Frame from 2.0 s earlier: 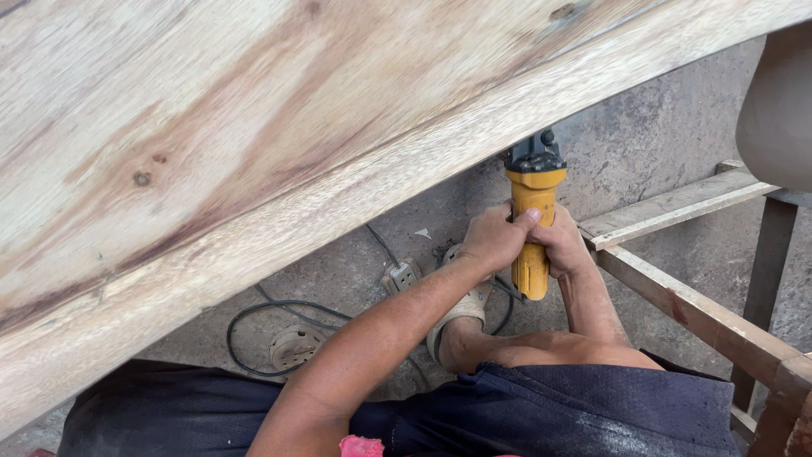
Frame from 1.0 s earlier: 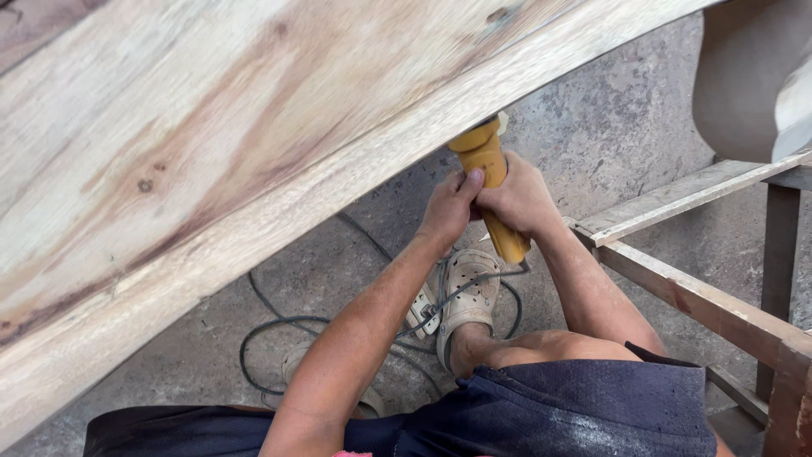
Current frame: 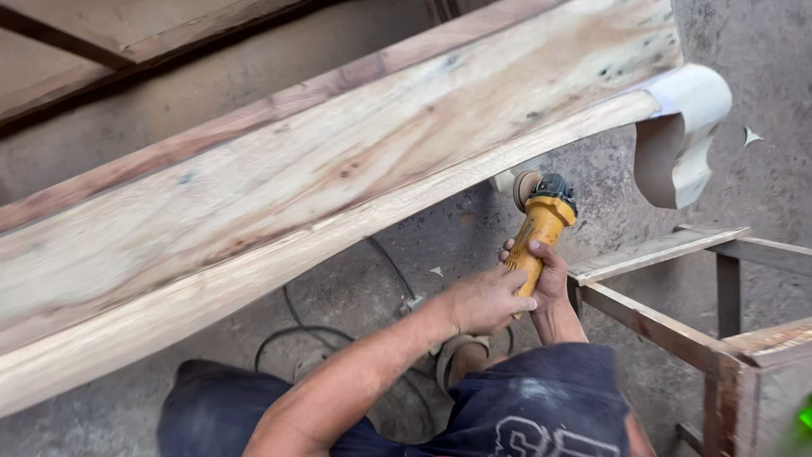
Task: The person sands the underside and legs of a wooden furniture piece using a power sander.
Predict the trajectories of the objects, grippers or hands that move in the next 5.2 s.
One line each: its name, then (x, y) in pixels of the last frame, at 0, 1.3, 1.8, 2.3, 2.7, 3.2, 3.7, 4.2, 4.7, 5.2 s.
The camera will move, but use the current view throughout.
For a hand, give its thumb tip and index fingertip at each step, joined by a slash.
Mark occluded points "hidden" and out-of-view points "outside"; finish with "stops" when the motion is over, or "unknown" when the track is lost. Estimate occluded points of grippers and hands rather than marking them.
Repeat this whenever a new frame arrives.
yellow and black power sander: (542, 226) outside hidden hidden outside outside outside (137, 446) (155, 424) (150, 420)
left hand: (519, 316)/(535, 306) outside unknown
right hand: (533, 247)/(516, 241) outside unknown

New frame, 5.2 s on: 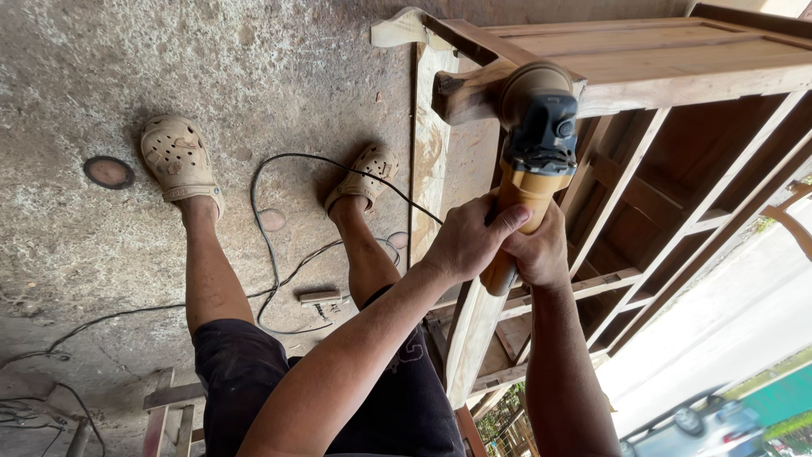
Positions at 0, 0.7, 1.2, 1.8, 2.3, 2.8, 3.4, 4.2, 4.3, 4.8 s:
yellow and black power sander: (530, 175) (516, 179) (512, 180) (489, 184) (486, 179) (512, 169) (498, 171) (505, 167) (515, 162) (474, 182)
left hand: (524, 208)/(516, 202) (517, 214)/(507, 209) (508, 215)/(508, 205) (490, 224)/(481, 212) (485, 214)/(481, 204) (518, 206)/(498, 200) (493, 209)/(493, 199) (502, 206)/(491, 202) (515, 198)/(499, 198) (472, 228)/(471, 206)
right hand: (490, 231)/(500, 198) (487, 246)/(491, 205) (475, 236)/(492, 198) (467, 246)/(466, 207) (453, 239)/(466, 198) (487, 235)/(482, 195) (468, 233)/(473, 194) (487, 235)/(477, 192) (496, 230)/(486, 187) (460, 252)/(459, 207)

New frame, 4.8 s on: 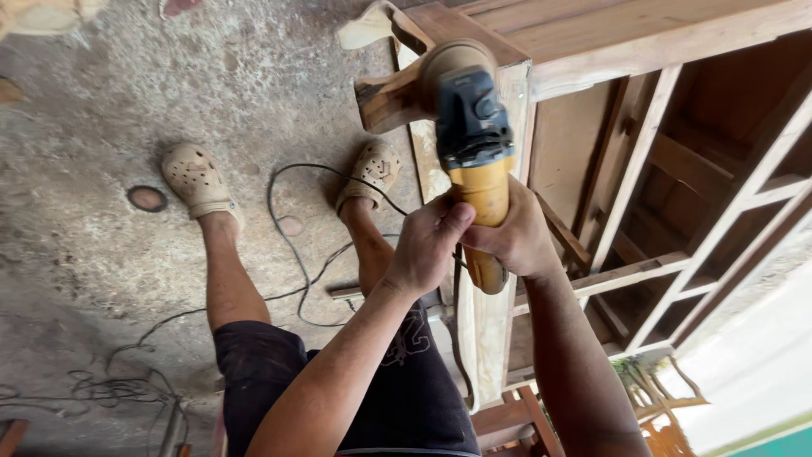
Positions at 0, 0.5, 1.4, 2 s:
yellow and black power sander: (477, 165) (445, 193) (506, 168) (478, 206)
left hand: (466, 204)/(481, 190) (444, 239)/(443, 218) (514, 207)/(479, 192) (483, 241)/(460, 220)
right hand: (465, 231)/(468, 191) (444, 259)/(442, 204) (504, 245)/(476, 178) (492, 262)/(478, 202)

